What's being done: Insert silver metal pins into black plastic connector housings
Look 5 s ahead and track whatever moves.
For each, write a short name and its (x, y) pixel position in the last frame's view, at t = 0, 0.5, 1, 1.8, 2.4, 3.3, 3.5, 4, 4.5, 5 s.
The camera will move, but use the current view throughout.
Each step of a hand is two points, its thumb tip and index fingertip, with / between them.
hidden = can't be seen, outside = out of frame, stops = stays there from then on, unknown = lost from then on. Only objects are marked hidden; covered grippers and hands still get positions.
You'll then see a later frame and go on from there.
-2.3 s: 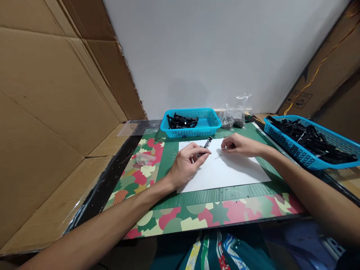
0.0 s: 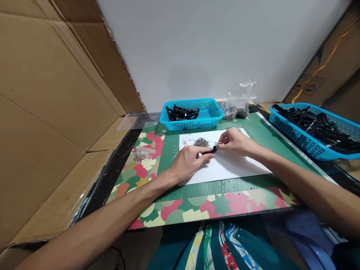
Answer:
black plastic connector housing: (211, 151) (211, 151) (211, 150) (213, 150) (213, 151) (214, 152) (214, 152) (211, 141) (197, 127) (197, 128)
thin metal pick tool: (219, 143) (219, 144) (218, 144) (226, 136) (224, 134) (224, 138) (224, 138) (229, 118) (213, 137) (214, 142)
left hand: (214, 154)/(213, 149) (214, 154)/(215, 151) (214, 153)/(214, 160) (216, 154)/(216, 153) (216, 155)/(216, 155) (215, 156)/(216, 159) (217, 155)/(215, 162) (211, 144)/(212, 138) (200, 135)/(202, 139) (200, 137)/(203, 140)
right hand: (218, 147)/(219, 149) (217, 148)/(220, 149) (217, 147)/(220, 151) (220, 121)/(223, 141) (211, 142)/(222, 148) (212, 149)/(221, 149) (212, 149)/(221, 149) (220, 122)/(232, 133) (214, 144)/(216, 145) (212, 145)/(214, 149)

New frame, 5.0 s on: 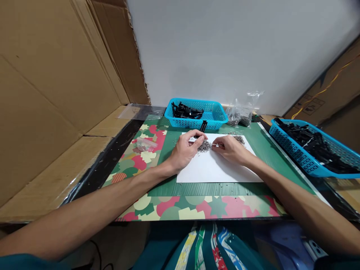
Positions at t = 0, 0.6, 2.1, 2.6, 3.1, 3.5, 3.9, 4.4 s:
black plastic connector housing: (203, 128) (207, 131) (210, 137) (209, 139) (210, 138) (212, 137) (211, 146) (216, 152)
thin metal pick tool: (216, 145) (215, 138) (217, 158) (217, 160) (216, 160) (219, 153) (222, 150) hidden
left hand: (205, 137)/(206, 140) (214, 146)/(210, 146) (214, 149)/(209, 131) (213, 150)/(210, 133) (212, 150)/(210, 134) (213, 146)/(215, 139) (216, 148)/(214, 139) (212, 156)/(210, 151)
right hand: (214, 147)/(215, 152) (211, 146)/(214, 152) (220, 147)/(215, 151) (219, 149)/(214, 154) (217, 149)/(212, 154) (217, 146)/(211, 145) (222, 144)/(215, 147) (226, 135)/(217, 144)

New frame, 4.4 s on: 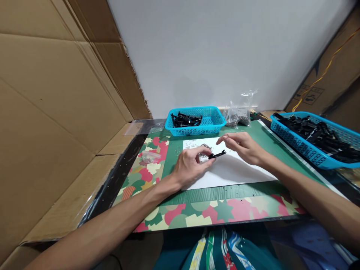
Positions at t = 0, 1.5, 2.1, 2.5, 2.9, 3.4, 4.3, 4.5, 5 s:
black plastic connector housing: (217, 155) (214, 162) (214, 162) (213, 163) (214, 160) (217, 147) hidden hidden hidden
left hand: (214, 160)/(212, 156) (213, 165)/(210, 164) (212, 166)/(212, 165) (212, 165)/(211, 166) (212, 164)/(211, 162) (210, 154)/(211, 147) (207, 164)/(216, 162) (212, 168)/(216, 169) (213, 172)/(215, 173)
right hand: (223, 139)/(217, 147) (213, 155)/(214, 160) (214, 156)/(214, 161) (214, 157)/(215, 162) (214, 149)/(218, 155) (226, 148)/(225, 150) (292, 109)/(295, 112) (250, 105)/(249, 112) (198, 126)/(194, 124)

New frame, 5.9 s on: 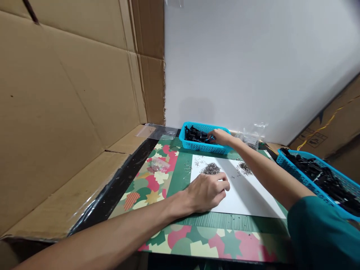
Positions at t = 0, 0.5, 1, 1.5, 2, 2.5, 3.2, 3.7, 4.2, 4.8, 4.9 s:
black plastic connector housing: (210, 138) (219, 134) (224, 164) (226, 171) (226, 173) (226, 173) (229, 166) (227, 168) (229, 167) (227, 170) (227, 171)
thin metal pick tool: hidden hidden (242, 171) hidden hidden hidden hidden hidden (233, 184) hidden hidden
left hand: (222, 191)/(224, 192) (219, 165)/(221, 161) (228, 167)/(222, 166) (229, 167)/(221, 168) (228, 168)/(229, 172) (227, 164)/(222, 170) (231, 168)/(224, 169) (230, 172)/(225, 176) (229, 168)/(223, 174) (228, 168)/(227, 166) (228, 169)/(228, 169)
right hand: (211, 142)/(207, 139) (223, 138)/(224, 138) (231, 167)/(230, 166) (237, 173)/(236, 175) (238, 173)/(237, 175) (239, 174)/(239, 177) (236, 165)/(236, 169) (230, 170)/(228, 172) (229, 174)/(223, 174) (234, 165)/(235, 168) (234, 166)/(236, 169)

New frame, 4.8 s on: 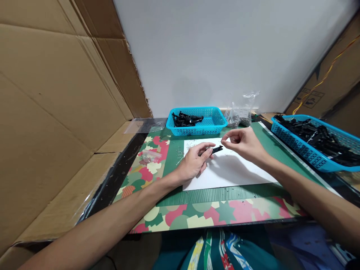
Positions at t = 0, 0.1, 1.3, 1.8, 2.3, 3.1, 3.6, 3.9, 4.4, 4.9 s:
black plastic connector housing: (215, 150) (215, 151) (216, 154) (216, 154) (216, 154) (218, 154) (218, 155) (219, 156) (218, 154) (213, 141)
left hand: (214, 148)/(216, 146) (215, 149)/(217, 148) (218, 154)/(218, 168) (218, 155)/(218, 168) (220, 155)/(218, 168) (219, 156)/(217, 170) (218, 157)/(217, 170) (219, 156)/(219, 168) (220, 155)/(219, 151) (214, 148)/(216, 152)
right hand: (222, 143)/(223, 146) (222, 144)/(225, 147) (221, 152)/(223, 154) (219, 153)/(222, 155) (227, 128)/(225, 145) (219, 147)/(223, 149) (220, 150)/(224, 152) (220, 151)/(224, 153) (222, 144)/(226, 146) (231, 152)/(227, 153)

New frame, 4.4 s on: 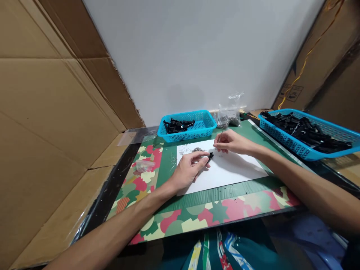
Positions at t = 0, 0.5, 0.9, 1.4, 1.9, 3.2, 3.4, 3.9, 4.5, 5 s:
black plastic connector housing: (209, 157) (202, 146) (202, 146) (198, 144) (197, 144) (195, 144) (194, 144) (199, 148) stops
left hand: (210, 158)/(210, 154) (204, 152)/(207, 155) (203, 150)/(202, 153) (198, 147)/(198, 150) (197, 148)/(198, 150) (199, 148)/(198, 151) (199, 148)/(200, 151) (205, 153)/(203, 158) (203, 150)/(201, 156) (204, 153)/(203, 159)
right hand: (212, 148)/(217, 149) (222, 154)/(219, 155) (222, 155)/(222, 157) (210, 149)/(208, 150) (209, 146)/(208, 149) (211, 147)/(210, 151) (211, 146)/(209, 150) (209, 149)/(207, 153) (207, 152)/(208, 156) (207, 154)/(208, 158)

